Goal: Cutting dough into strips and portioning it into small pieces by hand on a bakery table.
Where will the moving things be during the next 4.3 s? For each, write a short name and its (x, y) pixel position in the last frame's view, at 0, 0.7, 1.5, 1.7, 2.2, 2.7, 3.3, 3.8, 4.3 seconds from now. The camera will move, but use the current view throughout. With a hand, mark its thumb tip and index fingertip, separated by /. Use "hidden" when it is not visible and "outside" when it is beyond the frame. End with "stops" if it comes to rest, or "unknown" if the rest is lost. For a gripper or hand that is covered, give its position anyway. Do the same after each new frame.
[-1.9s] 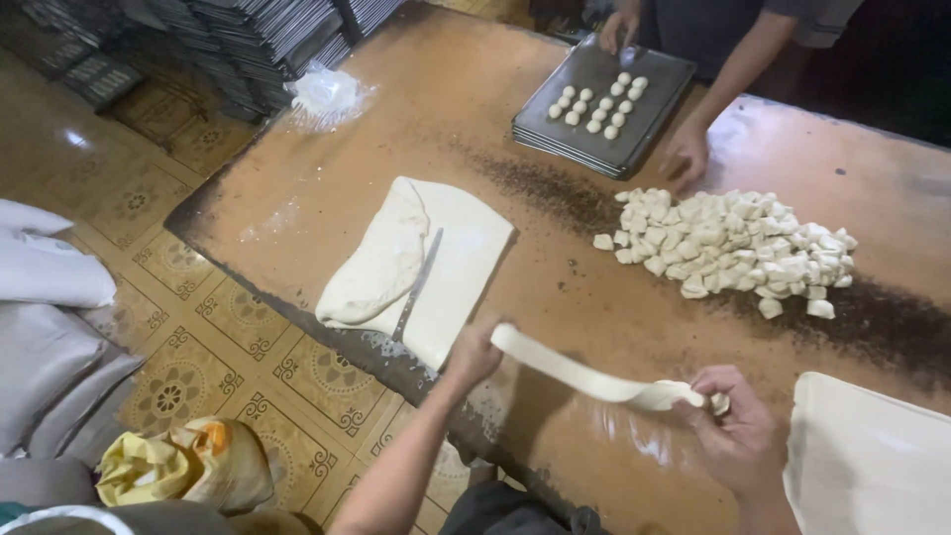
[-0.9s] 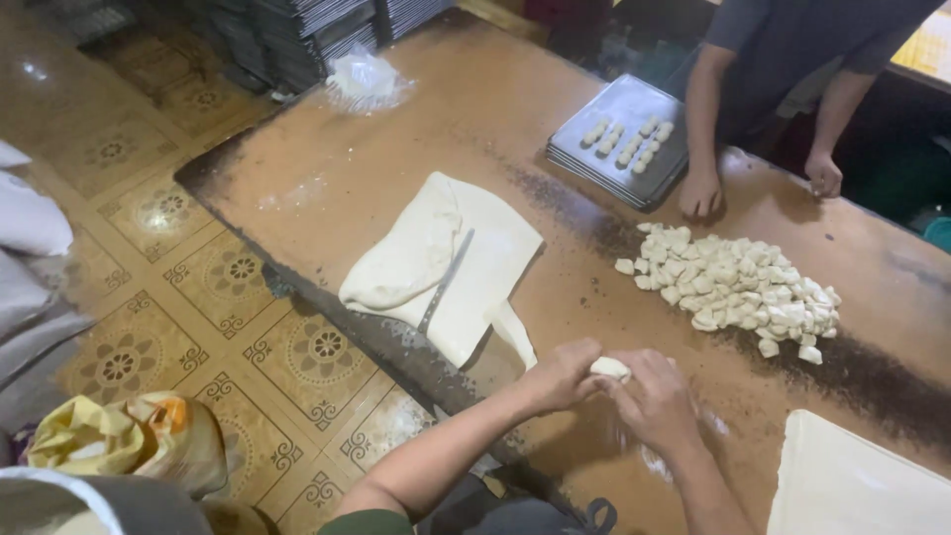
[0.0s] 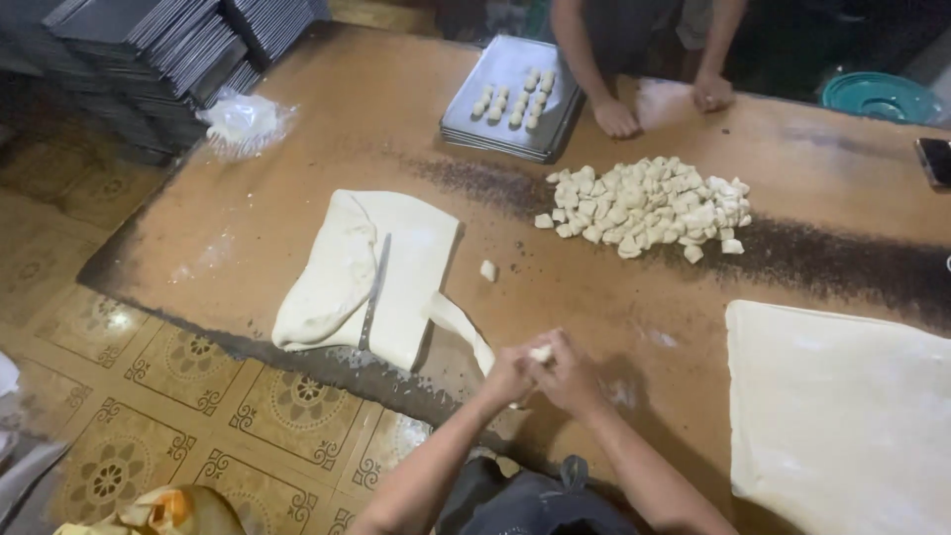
long dough strip: (487, 357) (488, 355) (486, 344) (483, 344) (481, 344) (478, 332) (479, 326) (469, 327) (478, 333)
left hand: (551, 371)/(564, 348) (541, 392)/(537, 397) (543, 377)/(534, 368) (546, 358)/(537, 360) (523, 375)/(552, 318) (520, 363)/(540, 327) (512, 353)/(536, 320) (518, 368)/(517, 359) (545, 341)/(546, 335)
right hand: (527, 358)/(536, 348) (543, 349)/(561, 363) (537, 369)/(555, 330) (535, 353)/(531, 347) (518, 364)/(528, 362) (530, 356)/(544, 333) (520, 344)/(533, 318) (548, 339)/(552, 314) (533, 331)/(538, 323)

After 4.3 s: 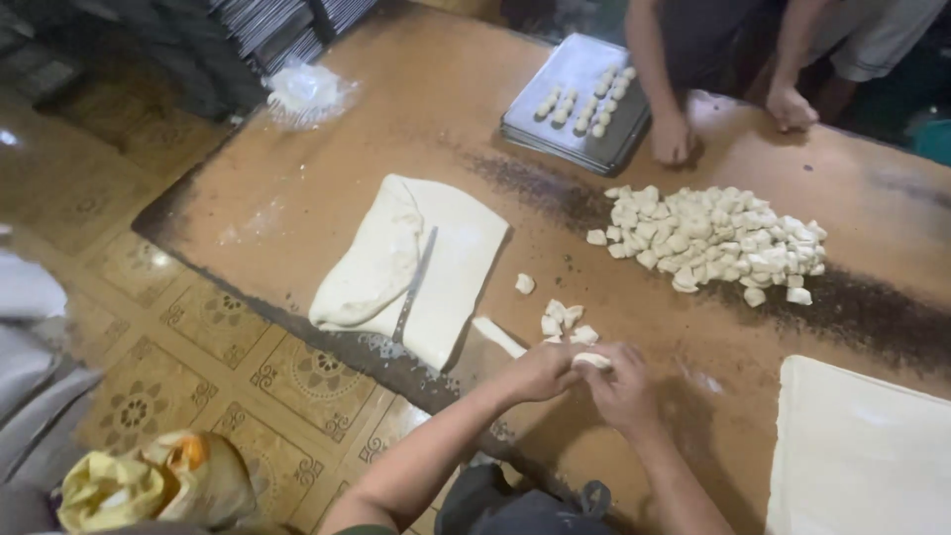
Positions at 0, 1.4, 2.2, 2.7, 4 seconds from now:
long dough strip: (520, 352) (573, 377) (568, 387) (575, 391) (588, 394)
left hand: (589, 373)/(591, 366) (580, 391)/(571, 395) (593, 403)/(606, 402) (575, 403)/(564, 411) (588, 404)/(572, 411)
right hand: (580, 362)/(586, 354) (572, 362)/(585, 361) (605, 355)/(631, 348) (584, 355)/(599, 367) (592, 359)/(606, 373)

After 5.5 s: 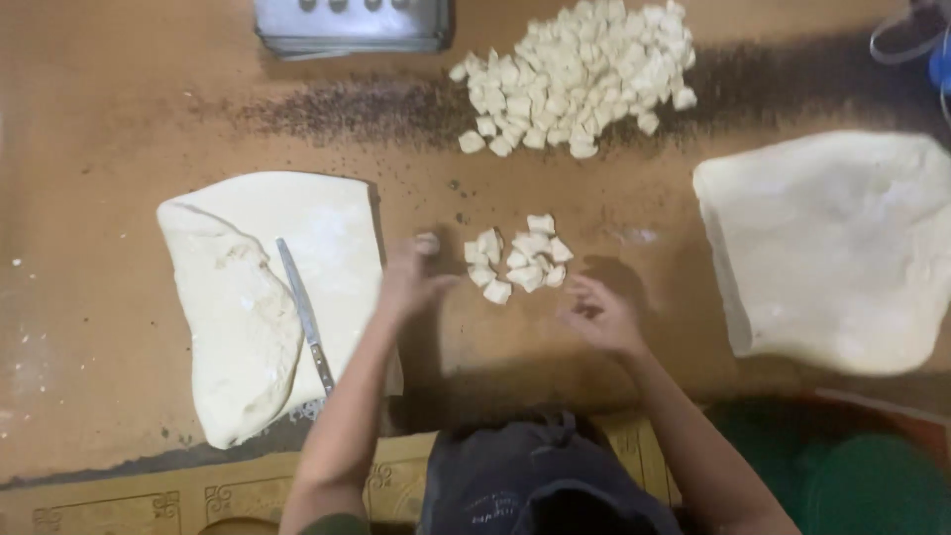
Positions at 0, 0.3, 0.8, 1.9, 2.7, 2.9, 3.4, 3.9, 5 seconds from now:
knife: (306, 317) (306, 317) (306, 317) (306, 317) (289, 287) (296, 239) (312, 308) (362, 451) (354, 464)
left hand: (461, 281)/(426, 241) (514, 267)/(521, 219) (440, 260)/(418, 238) (253, 408)/(220, 381) (227, 407)/(226, 378) (226, 406)/(225, 377) (241, 399)/(231, 371) (230, 403)/(223, 377) (228, 398)/(223, 372)
right hand: (566, 321)/(578, 277) (511, 268)/(521, 203) (538, 297)/(538, 276) (302, 389)/(306, 357) (275, 332)/(290, 312) (287, 285)/(287, 244) (291, 340)/(298, 299) (357, 510)/(365, 466) (347, 525)/(357, 477)

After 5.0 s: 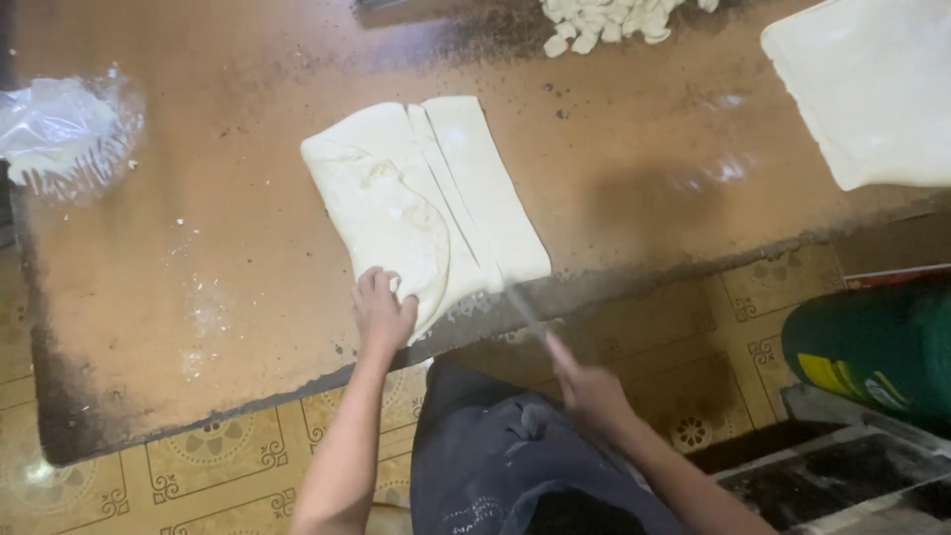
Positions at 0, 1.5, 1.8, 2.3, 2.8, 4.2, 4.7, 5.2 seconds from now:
knife: (541, 331) (451, 98) (525, 236) (594, 338) (563, 327) (324, 219) stops
long dough strip: (453, 201) (453, 201) (453, 201) (453, 201) (453, 201) (442, 199) (712, 159) (682, 198)
left hand: (408, 300)/(397, 280) (416, 305)/(400, 287) (414, 297)/(396, 280) (435, 340)/(412, 317) (531, 293)/(532, 286) (459, 257)/(432, 213) (499, 203)/(512, 219) (503, 199)/(507, 195)
right hand: (559, 373)/(555, 332) (460, 135)/(450, 98) (542, 270)/(525, 233) (634, 394)/(602, 343) (594, 375)/(572, 331) (420, 147)/(413, 142) (855, 116)/(885, 123) (915, 123)/(950, 100)

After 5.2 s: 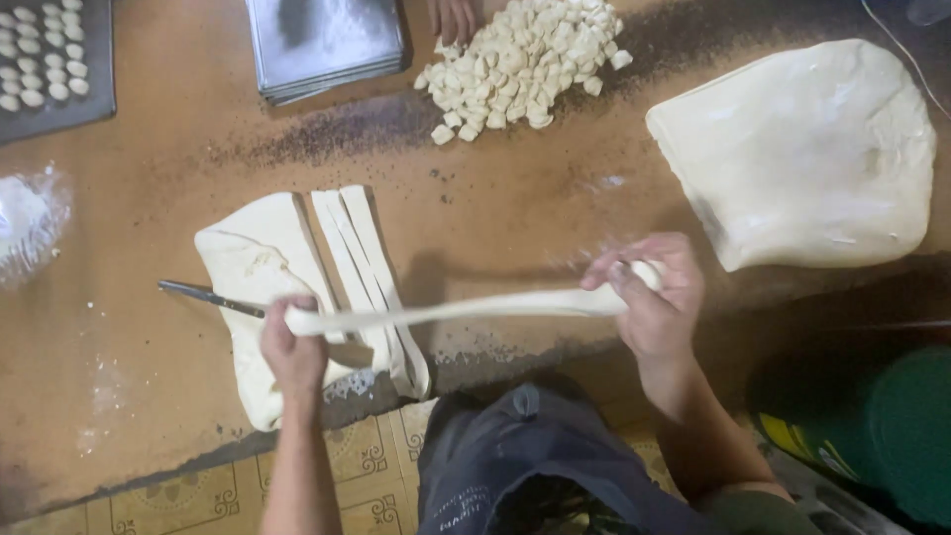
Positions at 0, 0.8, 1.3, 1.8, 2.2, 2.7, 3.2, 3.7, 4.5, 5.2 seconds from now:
long dough strip: (475, 308) (435, 262) (430, 299) (408, 292) (409, 294) (413, 303) (421, 297) (420, 292) (412, 293) (400, 291)
left hand: (309, 308)/(313, 304) (444, 268)/(432, 216) (490, 321)/(490, 329) (477, 299)/(463, 321) (461, 300)/(466, 238) (454, 303)/(455, 272) (485, 318)/(496, 319) (485, 301)/(472, 312) (482, 301)/(489, 289) (449, 300)/(461, 258)
right hand: (617, 266)/(643, 247) (422, 247)/(417, 236) (468, 282)/(487, 278) (458, 282)/(469, 281) (445, 296)/(454, 287) (462, 291)/(469, 247) (514, 277)/(514, 278) (473, 266)/(492, 272) (489, 293)/(489, 250) (450, 288)/(459, 255)

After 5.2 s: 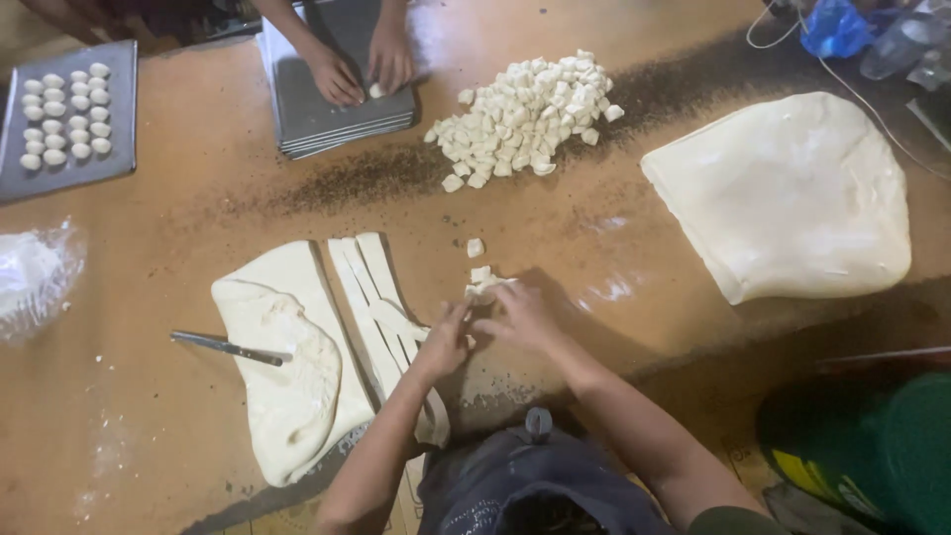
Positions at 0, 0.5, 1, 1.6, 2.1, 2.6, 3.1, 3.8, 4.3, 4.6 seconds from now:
long dough strip: (419, 333) (433, 348) (409, 329) (403, 323) (467, 314) (475, 325) (471, 320) (482, 315) (484, 310) (527, 338)
left hand: (469, 341)/(481, 299) (515, 359)/(524, 349) (458, 316)/(464, 322) (429, 331)/(437, 282) (491, 333)/(499, 317) (481, 326)/(464, 277) (494, 330)/(485, 314) (490, 331)/(498, 325) (484, 315)/(490, 298) (533, 336)/(540, 331)
right hand: (470, 328)/(478, 296) (482, 313)/(501, 307) (444, 311)/(438, 287) (448, 315)/(445, 283) (468, 326)/(473, 309) (470, 333)/(464, 319) (507, 334)/(507, 280) (476, 306)/(489, 298) (476, 309)/(472, 300) (529, 291)/(532, 288)

